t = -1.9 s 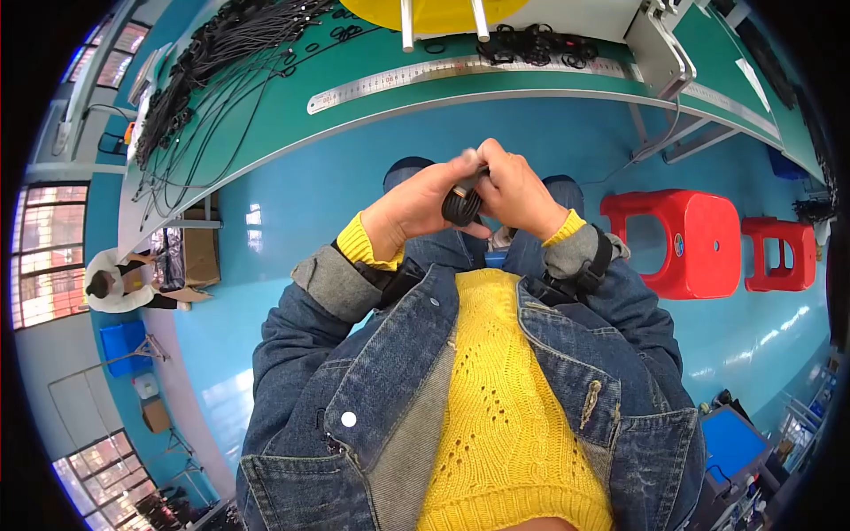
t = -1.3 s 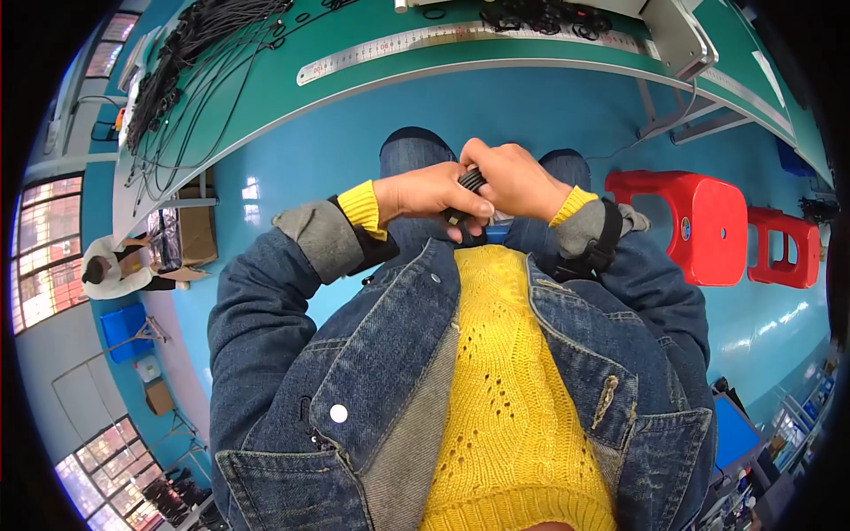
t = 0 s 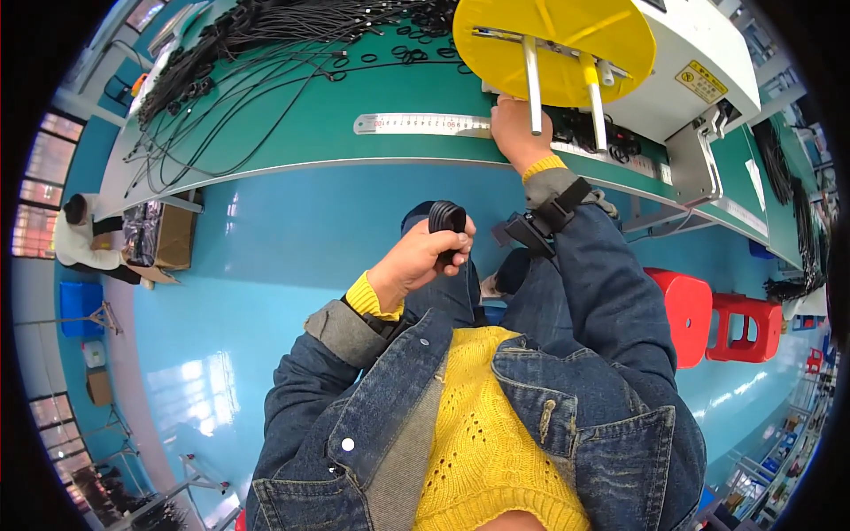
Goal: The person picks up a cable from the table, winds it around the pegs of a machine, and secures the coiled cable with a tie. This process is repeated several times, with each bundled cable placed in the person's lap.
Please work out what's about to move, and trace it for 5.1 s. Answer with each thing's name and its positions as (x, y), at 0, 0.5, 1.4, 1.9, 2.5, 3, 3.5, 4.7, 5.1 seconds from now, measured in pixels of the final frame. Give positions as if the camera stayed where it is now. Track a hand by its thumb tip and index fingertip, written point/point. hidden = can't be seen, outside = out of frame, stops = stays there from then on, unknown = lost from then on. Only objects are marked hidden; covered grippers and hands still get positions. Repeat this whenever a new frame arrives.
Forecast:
black cable: (446, 223) (445, 215) (484, 247) (459, 226) (466, 247) (430, 253) hidden hidden hidden
black cable: hidden hidden hidden hidden hidden hidden hidden (476, 126) (543, 69)
black elastic tie: hidden (473, 224) (510, 246) (475, 244) hidden hidden hidden hidden hidden
left hand: (464, 239)/(470, 232) (460, 221)/(469, 216) (490, 258)/(484, 247) (480, 258)/(476, 231) (480, 270)/(478, 262) (422, 238)/(449, 244) (255, 49)/(255, 43) (447, 126)/(454, 122) (516, 71)/(519, 60)
right hand: (498, 108)/(501, 104) (476, 213)/(474, 225) (512, 268)/(508, 229) (491, 248)/(491, 231) (454, 242)/(474, 236) (496, 254)/(498, 271) (489, 265)/(490, 277) (601, 183)/(624, 154) (586, 112)/(597, 104)

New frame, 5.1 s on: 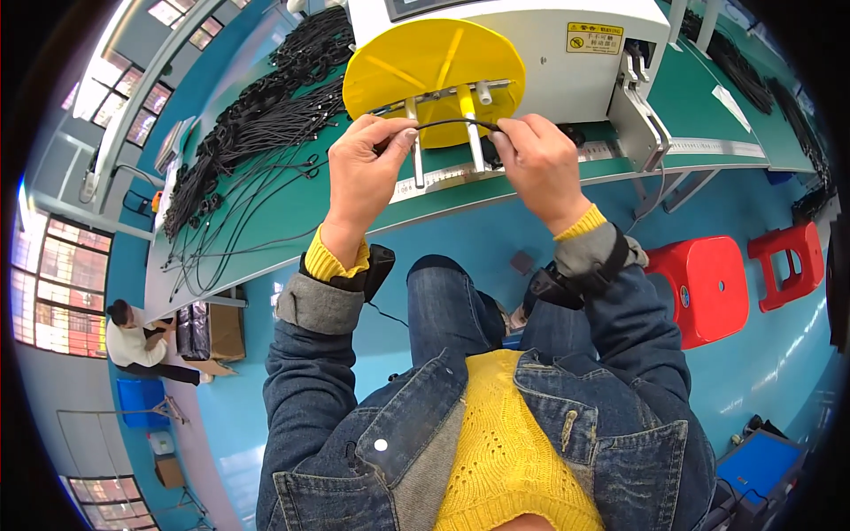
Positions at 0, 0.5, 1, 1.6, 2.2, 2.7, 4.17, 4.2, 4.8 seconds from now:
black cable: (438, 122) (434, 98) (428, 115) (440, 140) (456, 133) (454, 130) (470, 292) (471, 293) (480, 292)
left hand: (414, 136)/(414, 126) (409, 122)/(409, 111) (388, 143)/(383, 126) (421, 156)/(419, 133) (444, 142)/(417, 116) (448, 144)/(421, 103) (495, 268)/(487, 289) (495, 270)/(486, 289) (496, 309)/(495, 317)
right hand: (497, 137)/(501, 126) (506, 132)/(510, 131) (534, 218)/(537, 217) (522, 218)/(525, 217) (481, 155)/(493, 128) (468, 152)/(482, 93) (480, 272)/(487, 261) (480, 272)/(487, 261) (480, 291)/(476, 288)

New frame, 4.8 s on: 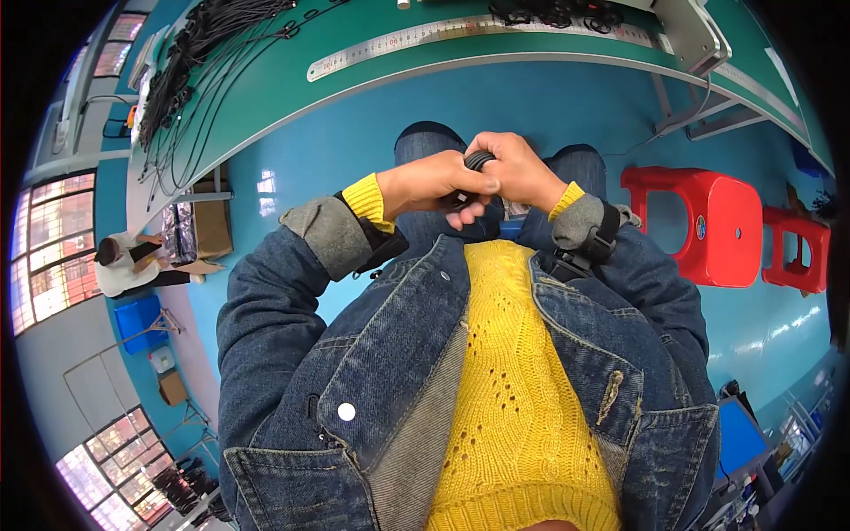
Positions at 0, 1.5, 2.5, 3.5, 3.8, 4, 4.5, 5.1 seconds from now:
black cable: (475, 165) (346, 182) (438, 126) (443, 155) (440, 159) (415, 199) hidden hidden
left hand: (494, 186)/(492, 196) (366, 188)/(367, 183) (464, 147)/(466, 136) (474, 188)/(482, 161) (475, 188)/(469, 174) (424, 220)/(409, 224) (259, 59)/(254, 61) (291, 20)/(291, 22)
right hand: (475, 164)/(471, 160) (306, 33)/(307, 29) (490, 184)/(474, 186) (429, 136)/(457, 120) (427, 154)/(451, 148) (434, 180)/(456, 194) (473, 170)/(483, 182) (487, 177)/(494, 186)

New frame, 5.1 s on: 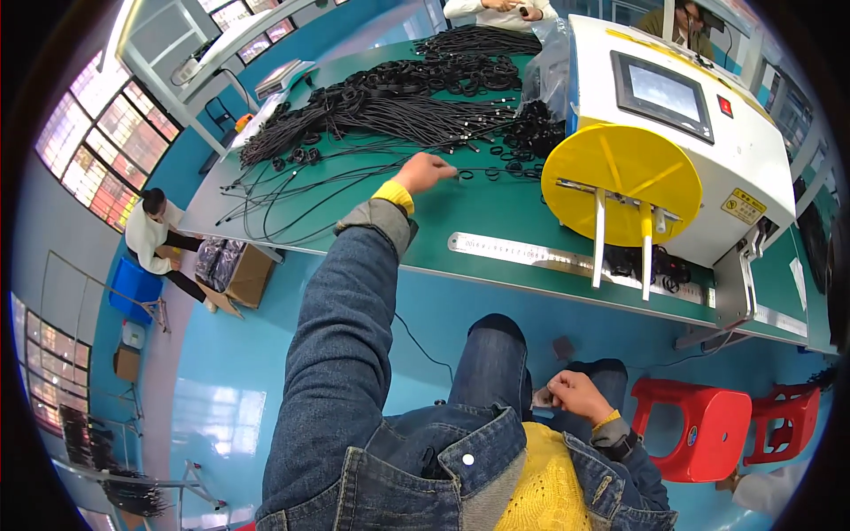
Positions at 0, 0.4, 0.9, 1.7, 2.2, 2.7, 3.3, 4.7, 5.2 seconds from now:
black cable: hidden (419, 114) (534, 307) (621, 223) (606, 198) (604, 217) (615, 239) (619, 285) (564, 366)
left hand: (447, 166)/(443, 166) (405, 123)/(409, 121) (417, 268)/(427, 261) (593, 219)/(593, 211) (576, 206)/(576, 196) (571, 225)/(572, 208) (583, 260)/(594, 230) (611, 299)/(601, 283) (591, 358)/(587, 365)
right hand: (549, 385)/(550, 393) (554, 393)/(554, 400) (632, 347)/(661, 309) (645, 256)/(651, 245) (651, 261)/(654, 263) (610, 358)/(609, 360) (608, 351)/(608, 351) (609, 294)/(631, 278) (572, 352)/(581, 341)

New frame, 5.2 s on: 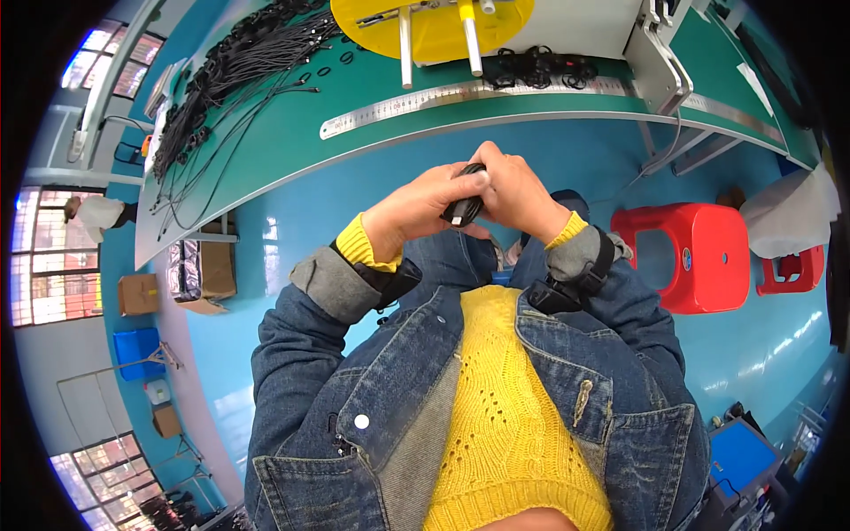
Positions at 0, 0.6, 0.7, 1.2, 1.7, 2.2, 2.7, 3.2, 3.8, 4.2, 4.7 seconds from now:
black cable: (466, 196) (470, 212) (466, 221) (467, 214) (457, 174) (459, 132) (449, 134) (451, 81) (402, 91) (432, 124) (450, 163)
black elastic tie: hidden hidden hidden hidden hidden hidden (499, 82) (489, 89) (494, 80) (463, 120) (490, 157)
left hand: (483, 172)/(495, 187) (493, 222)/(486, 237) (490, 222)/(481, 239) (481, 236)/(475, 244) (479, 182)/(475, 190) (488, 140)/(483, 147) (479, 138)/(477, 144) (483, 84)/(477, 86) (437, 91)/(434, 90) (463, 127)/(463, 127) (479, 178)/(477, 174)
right hand: (475, 180)/(479, 164) (466, 208)/(472, 197) (468, 208)/(469, 197) (473, 208)/(466, 194) (517, 81)/(518, 70) (508, 83)/(509, 73) (501, 76)/(501, 69) (495, 71)/(494, 74) (498, 70)/(498, 75) (467, 110)/(470, 116) (494, 161)/(476, 150)

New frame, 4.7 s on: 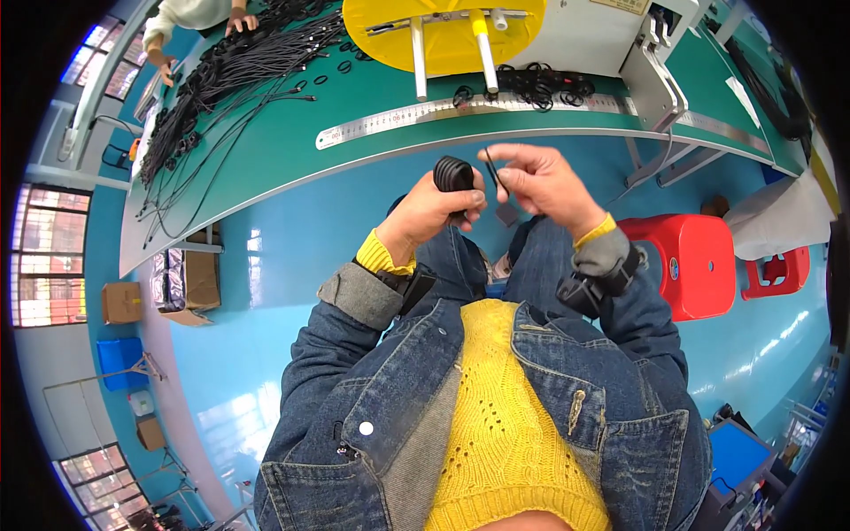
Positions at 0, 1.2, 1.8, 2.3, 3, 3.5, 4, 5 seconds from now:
black cable: (453, 178) (458, 196) (453, 198) (426, 227) hidden hidden hidden hidden
left hand: (481, 193)/(479, 189) (473, 228)/(485, 205) (466, 219)/(467, 206) (449, 237)/(444, 237) (223, 89)/(237, 89) unknown
right hand: (497, 176)/(480, 166) (480, 221)/(474, 207) (428, 204)/(451, 194) (387, 223)/(393, 196) (490, 276)/(491, 258) (485, 273)/(489, 258) (510, 275)/(512, 259) (501, 271)/(504, 258)

